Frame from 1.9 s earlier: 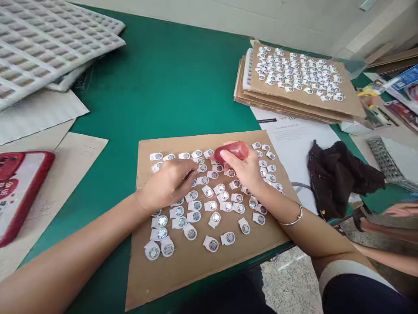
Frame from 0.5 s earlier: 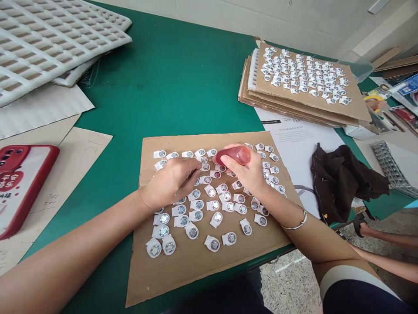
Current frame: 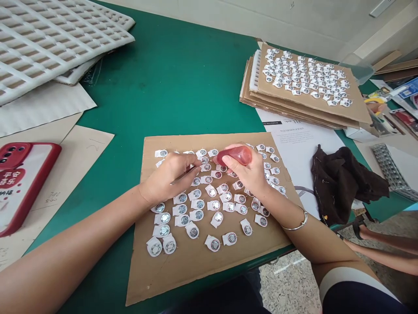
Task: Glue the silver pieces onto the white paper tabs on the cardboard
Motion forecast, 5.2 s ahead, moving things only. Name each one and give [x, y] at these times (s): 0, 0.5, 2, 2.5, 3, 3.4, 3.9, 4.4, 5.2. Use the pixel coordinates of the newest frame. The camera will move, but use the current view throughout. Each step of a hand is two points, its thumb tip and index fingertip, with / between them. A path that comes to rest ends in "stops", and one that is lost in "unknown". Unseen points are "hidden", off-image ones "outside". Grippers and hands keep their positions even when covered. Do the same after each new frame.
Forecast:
red squeeze bottle with needle tip: [234, 156] [234, 157] [230, 158] [281, 131] [285, 124] [280, 128] [274, 130] [250, 147] [243, 151]
thin metal pick tool: [185, 174] [185, 172] [182, 166] [181, 168] [206, 170] [205, 174] [210, 180] [224, 180] [225, 182]
left hand: [200, 170]/[203, 169] [200, 169]/[203, 169] [199, 166]/[201, 164] [203, 166]/[204, 162] [225, 169]/[224, 167] [223, 172]/[224, 170] [222, 174]/[224, 179] [217, 185]/[221, 190] [219, 185]/[224, 185]
right hand: [224, 159]/[226, 152] [223, 160]/[224, 152] [220, 162]/[221, 153] [294, 119]/[275, 123] [293, 105]/[282, 120] [287, 110]/[272, 124] [273, 114]/[266, 128] [236, 145]/[243, 148] [230, 151]/[237, 149]

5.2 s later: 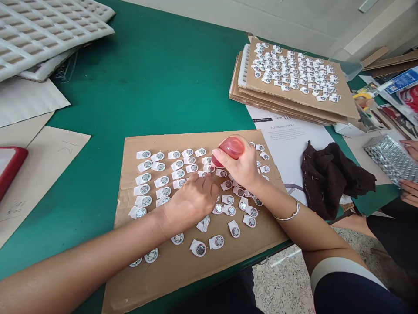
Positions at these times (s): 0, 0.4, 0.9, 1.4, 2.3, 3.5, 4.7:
red squeeze bottle with needle tip: [228, 151] [228, 151] [230, 149] [232, 148] [256, 148] [244, 163] [244, 164]
thin metal pick tool: [212, 184] [211, 185] [211, 186] [210, 183] [194, 185] [194, 187] [190, 182]
left hand: [204, 188]/[211, 187] [204, 188]/[211, 187] [203, 188]/[211, 188] [202, 188]/[209, 190] [209, 178]/[202, 188] [209, 179]/[206, 188] [208, 176]/[207, 183]
right hand: [213, 152]/[222, 149] [213, 151]/[222, 150] [215, 148]/[225, 147] [218, 147]/[226, 146] [244, 147]/[250, 133] [234, 163]/[237, 158] [234, 165]/[236, 161]

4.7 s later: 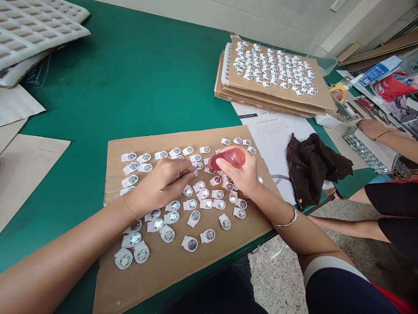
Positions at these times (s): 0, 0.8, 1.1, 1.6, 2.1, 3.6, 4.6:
red squeeze bottle with needle tip: [228, 159] [230, 156] [229, 156] [227, 158] [226, 158] [245, 116] [228, 135]
thin metal pick tool: [176, 181] [175, 175] [174, 175] [174, 174] [174, 173] [172, 162] [181, 177]
left hand: [194, 173]/[194, 180] [187, 174]/[197, 170] [188, 174]/[196, 171] [190, 173]/[196, 170] [190, 171]/[195, 171] [193, 157]/[194, 158] [191, 168]/[197, 170]
right hand: [218, 160]/[221, 156] [222, 154]/[224, 153] [220, 155]/[222, 154] [218, 157]/[221, 155] [217, 157]/[219, 154] [244, 102]/[235, 112] [219, 129]/[222, 132]

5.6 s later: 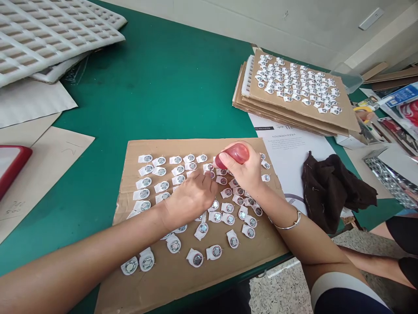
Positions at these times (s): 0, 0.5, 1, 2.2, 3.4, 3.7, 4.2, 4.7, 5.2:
thin metal pick tool: [210, 183] [210, 183] [210, 183] [208, 183] [195, 185] [192, 184] [189, 178] [188, 174] [188, 174]
left hand: [203, 186]/[208, 188] [204, 186]/[208, 189] [205, 185]/[208, 188] [202, 185]/[208, 189] [206, 180]/[209, 183] [206, 177]/[206, 182] [207, 174]/[209, 174] [204, 174]/[207, 174] [202, 175]/[207, 175]
right hand: [220, 154]/[226, 153] [220, 154]/[226, 153] [220, 153]/[227, 152] [221, 154]/[230, 153] [225, 153]/[233, 152] [224, 154]/[233, 153] [226, 152]/[234, 153] stops

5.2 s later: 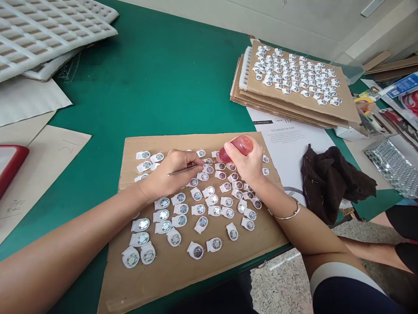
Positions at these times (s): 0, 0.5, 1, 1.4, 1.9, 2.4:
red squeeze bottle with needle tip: [236, 149] [235, 150] [233, 151] [233, 152] [233, 151] [249, 140]
thin metal pick tool: [186, 169] [185, 166] [186, 163] [186, 163] [186, 163] [181, 159]
left hand: [200, 170]/[205, 170] [203, 167]/[205, 168] [203, 166]/[204, 166] [204, 166]/[204, 166] [203, 166]/[204, 166] [202, 161]/[202, 160]
right hand: [225, 144]/[231, 148] [223, 145]/[229, 147] [222, 147]/[228, 149] [222, 148]/[228, 148] [221, 148]/[227, 150] [251, 129]/[247, 138]

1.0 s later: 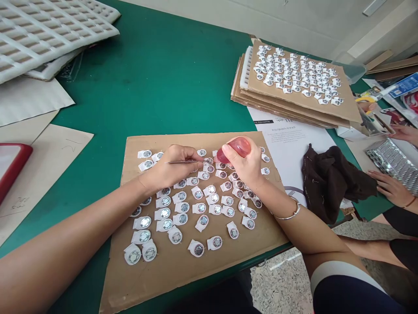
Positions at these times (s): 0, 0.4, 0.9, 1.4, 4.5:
red squeeze bottle with needle tip: [234, 150] [234, 150] [233, 150] [249, 139] hidden
thin metal pick tool: [187, 162] [186, 162] [187, 162] [182, 158] [184, 146]
left hand: [204, 165]/[205, 164] [204, 164]/[204, 165] [204, 165]/[205, 165] [203, 160]/[203, 159] [202, 145]/[201, 145]
right hand: [223, 146]/[229, 148] [222, 147]/[229, 148] [222, 147]/[228, 149] [251, 128]/[247, 137] unknown

